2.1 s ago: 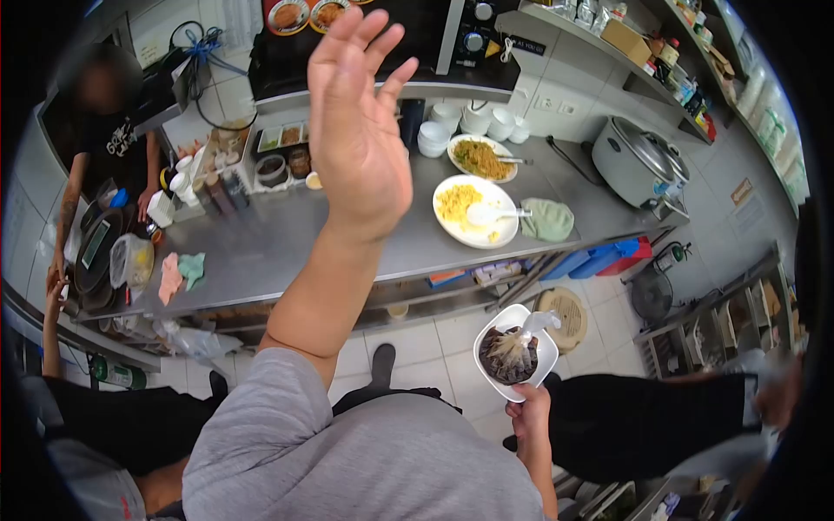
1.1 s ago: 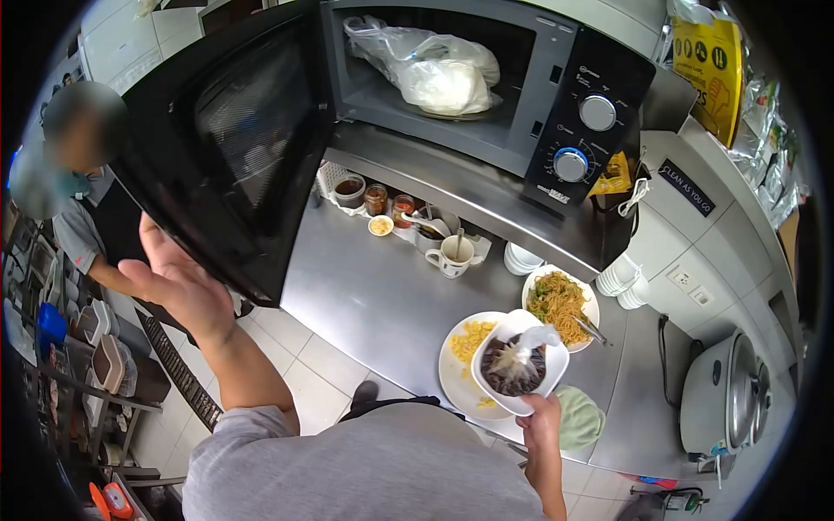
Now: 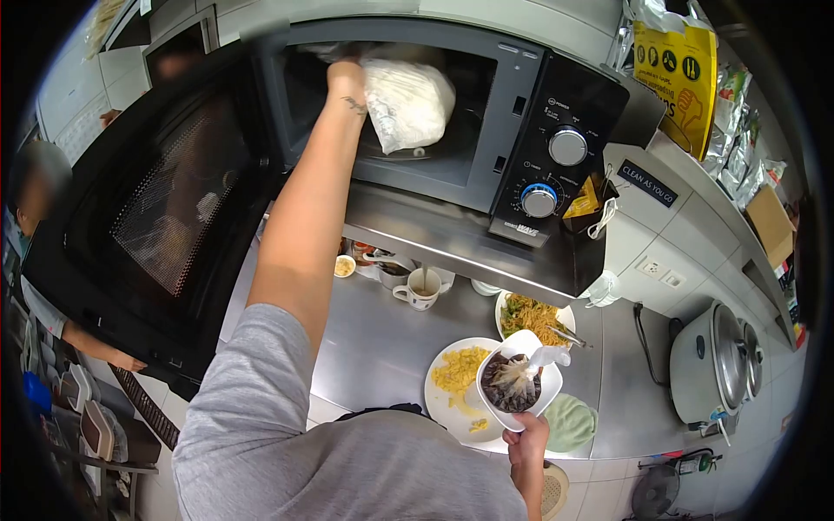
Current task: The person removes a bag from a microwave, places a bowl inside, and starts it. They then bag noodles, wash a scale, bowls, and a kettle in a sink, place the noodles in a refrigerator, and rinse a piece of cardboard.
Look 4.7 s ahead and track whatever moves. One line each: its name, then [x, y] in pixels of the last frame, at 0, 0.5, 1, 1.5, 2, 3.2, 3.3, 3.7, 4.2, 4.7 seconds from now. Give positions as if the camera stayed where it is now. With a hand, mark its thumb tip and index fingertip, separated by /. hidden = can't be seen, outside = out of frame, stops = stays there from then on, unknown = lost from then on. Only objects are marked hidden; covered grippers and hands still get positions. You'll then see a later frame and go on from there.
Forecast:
white bowl with bagged dark food: [519, 380] [498, 365] [348, 164] [382, 107] [372, 121] hidden hidden hidden hidden hidden
black microwave door: [159, 215] [159, 215] [159, 215] [159, 215] [162, 211] [327, 161] [357, 147] [385, 110] stops
plastic bags of white food: [404, 102] [313, 231] [352, 341] [350, 322] stops
microwave timer knob with blue ring: [540, 199] [540, 199] [540, 199] [540, 199] [540, 199] [540, 199] [540, 199] [540, 199] [539, 207] [513, 234]
left hand: [357, 48]/[366, 39] [255, 193]/[269, 182] [350, 318]/[354, 310] [279, 333]/[276, 316] [185, 329]/[183, 305] [262, 423]/[257, 402] [249, 425]/[248, 408] [265, 427]/[264, 410] [107, 345]/[120, 329] [256, 489]/[249, 482]
right hand: [520, 411]/[520, 409] [524, 397]/[517, 386] [416, 184]/[424, 194] [413, 106]/[407, 113] [374, 280]/[382, 205] [362, 346]/[345, 329] [404, 322]/[392, 304] [501, 237]/[507, 217] [519, 203]/[547, 190] [490, 245]/[539, 247]

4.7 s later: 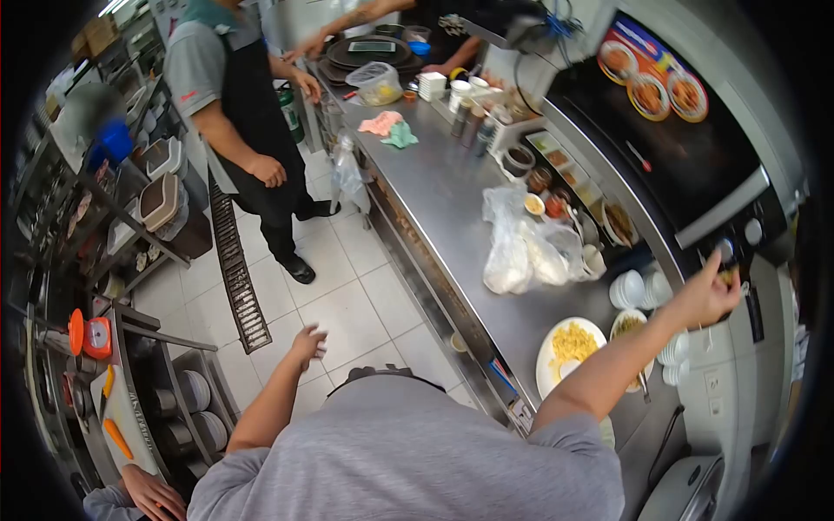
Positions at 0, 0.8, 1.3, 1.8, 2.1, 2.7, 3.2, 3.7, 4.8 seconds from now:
large clear plastic bag: hidden hidden hidden hidden hidden [325, 6] [344, 8] outside [231, 39]
left hand: [325, 332]/[317, 322] [224, 364]/[222, 365] [159, 246]/[158, 250] [172, 143]/[175, 145] [168, 144]/[171, 145] [216, 107]/[218, 106] [229, 98]/[229, 99] [256, 55]/[260, 56] [230, 39]/[233, 34]
right hand: [717, 246]/[727, 268] [197, 176]/[196, 175] [157, 145]/[157, 145] [180, 84]/[181, 84] [224, 50]/[225, 49] outside outside outside [235, 37]/[235, 39]

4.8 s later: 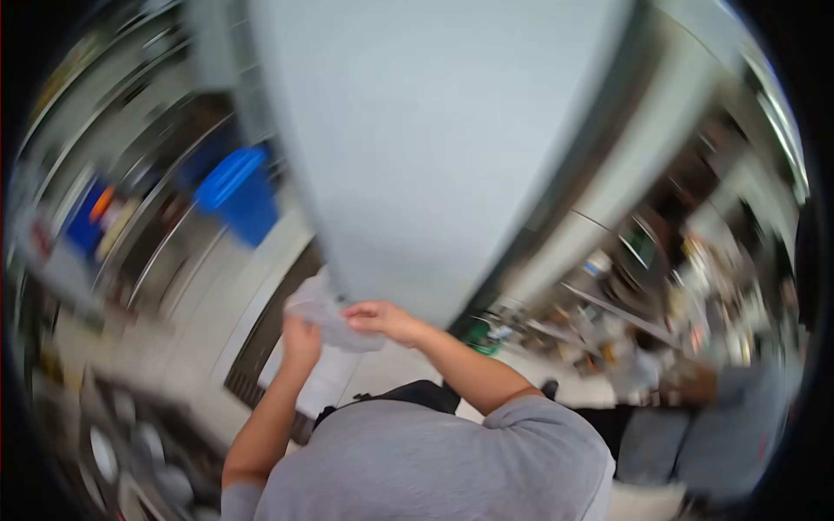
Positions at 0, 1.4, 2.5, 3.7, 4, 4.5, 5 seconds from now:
large clear plastic bag: [332, 317] [100, 273] [85, 263] [91, 254] [91, 255] [91, 253] [92, 260]
small noodle packet: hidden [112, 245] [112, 245] [103, 236] [77, 232] [72, 248] [72, 248]
small noodle packet: hidden [117, 228] [117, 228] [117, 228] [117, 228] [112, 226] [91, 251]
left hand: [314, 315]/[310, 289] [90, 293]/[87, 291] [79, 277]/[78, 271] [87, 266]/[87, 258] stops
right hand: [358, 309]/[350, 312] [108, 257]/[105, 257] [83, 241]/[84, 232] [108, 238]/[108, 228] [83, 236]/[85, 229] [95, 234]/[95, 228] [84, 248]/[86, 240]

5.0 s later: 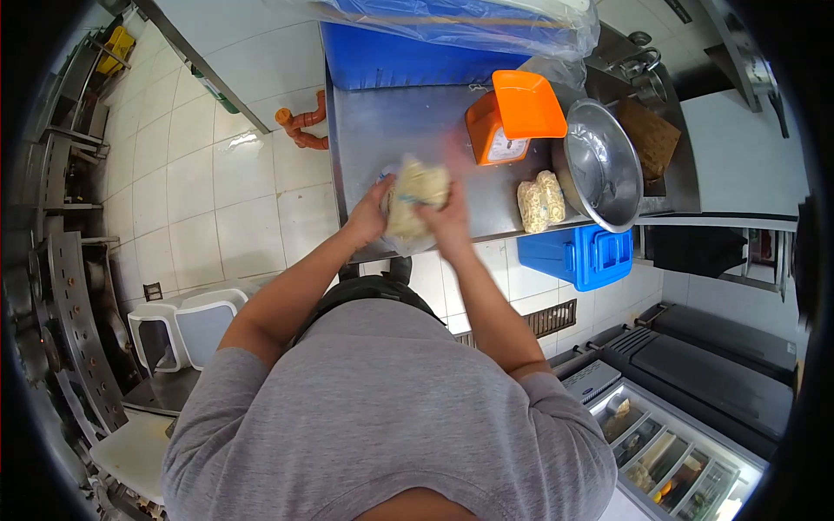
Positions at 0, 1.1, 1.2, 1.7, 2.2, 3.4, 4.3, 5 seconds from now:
large clear plastic bag: [407, 221] [418, 206] [426, 210] [427, 213] [430, 210] [427, 209] [417, 197] [424, 184]
small noodle packet: [420, 193] [405, 210] [409, 215] [419, 213] hidden hidden hidden hidden
small noodle packet: [532, 206] [532, 206] [532, 206] [528, 188] [418, 203] hidden hidden hidden
small noodle packet: [551, 197] [551, 197] [551, 197] [551, 197] [551, 197] [427, 189] hidden hidden
left hand: [397, 222]/[391, 172] [372, 225]/[386, 177] [381, 227]/[395, 178] [382, 226]/[391, 175] [390, 227]/[401, 172] [420, 162]/[479, 163] [368, 220]/[362, 208] [413, 160]/[417, 152]
right hand: [423, 201]/[440, 172] [392, 208]/[395, 195] [405, 206]/[406, 193] [519, 203]/[538, 188] [462, 196]/[463, 181] [434, 209]/[454, 194] [515, 173]/[520, 163] [455, 166]/[446, 163]

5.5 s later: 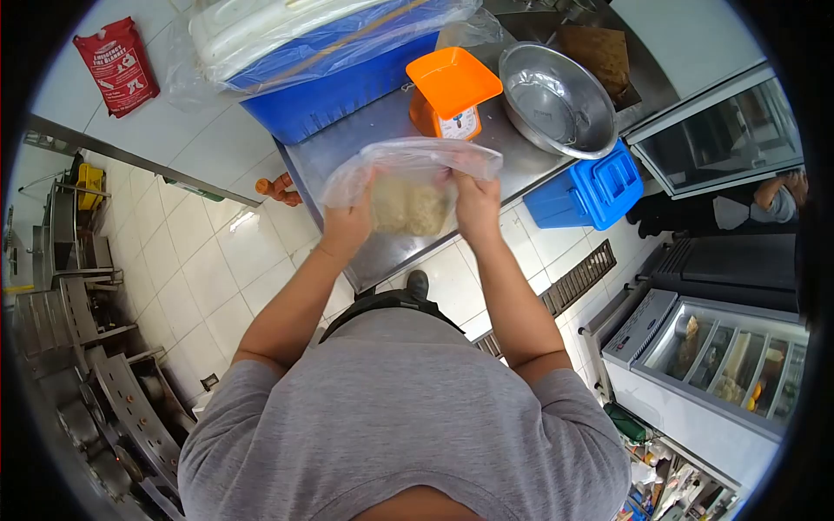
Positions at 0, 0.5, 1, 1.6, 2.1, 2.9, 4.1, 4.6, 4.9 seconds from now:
large clear plastic bag: [410, 185] outside [407, 205] [380, 237] [377, 237] [371, 235] [364, 234] stops
left hand: [367, 169]/[376, 164] outside [401, 142]/[400, 155] [376, 200]/[371, 193] [378, 210]/[383, 211] [373, 205]/[371, 211] [380, 219]/[378, 216] [383, 224]/[383, 223] [379, 213]/[378, 211]
right hand: [451, 161]/[441, 162] [576, 53]/[551, 47] [459, 179]/[449, 176] [384, 214]/[381, 208] [385, 202]/[392, 188] [386, 226]/[388, 216] [386, 224]/[392, 226] [388, 225]/[391, 227] [377, 227]/[383, 228]

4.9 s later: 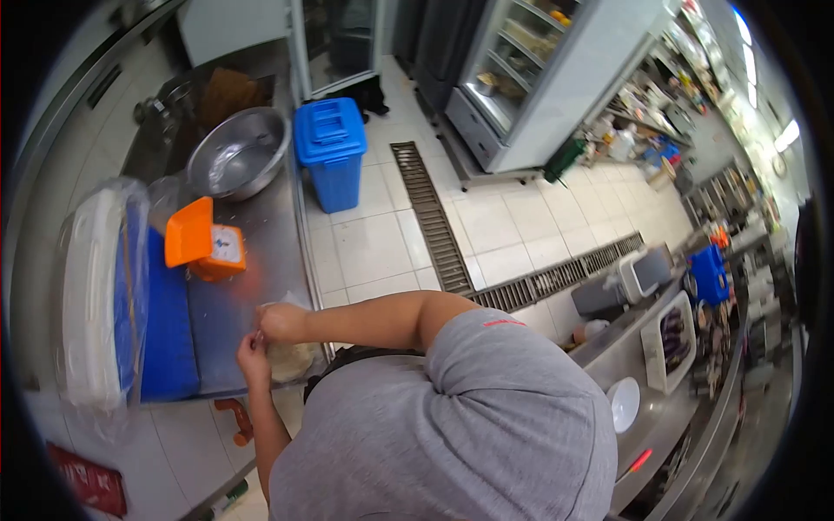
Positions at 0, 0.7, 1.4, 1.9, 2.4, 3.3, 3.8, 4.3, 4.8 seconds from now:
large clear plastic bag: [291, 358] [292, 347] [279, 334] stops
large steel bowl: [238, 154] [238, 154] [238, 154] [238, 154] [228, 144] [223, 126] stops
orange kitchen scale: [205, 240] [205, 240] [205, 240] [205, 240] [205, 240] [203, 186] [164, 168] [165, 174] [167, 147]
green scrub sponge: hidden hidden hidden hidden hidden [176, 96] [176, 96] [172, 101] [155, 145]
left hand: [260, 331]/[260, 332] [255, 326]/[260, 330] [281, 286]/[255, 280] [296, 202]/[289, 194] [242, 188]/[239, 187] [194, 180]/[190, 187] [154, 164]/[152, 173] [162, 167]/[156, 175] [160, 148]/[158, 152]
right hand: [267, 335]/[271, 331] [260, 330]/[256, 328] [388, 213]/[388, 211] [284, 135]/[288, 150] [255, 107]/[255, 105] [214, 101]/[210, 94] [176, 115]/[170, 118] [172, 97]/[171, 97] [160, 140]/[153, 141]

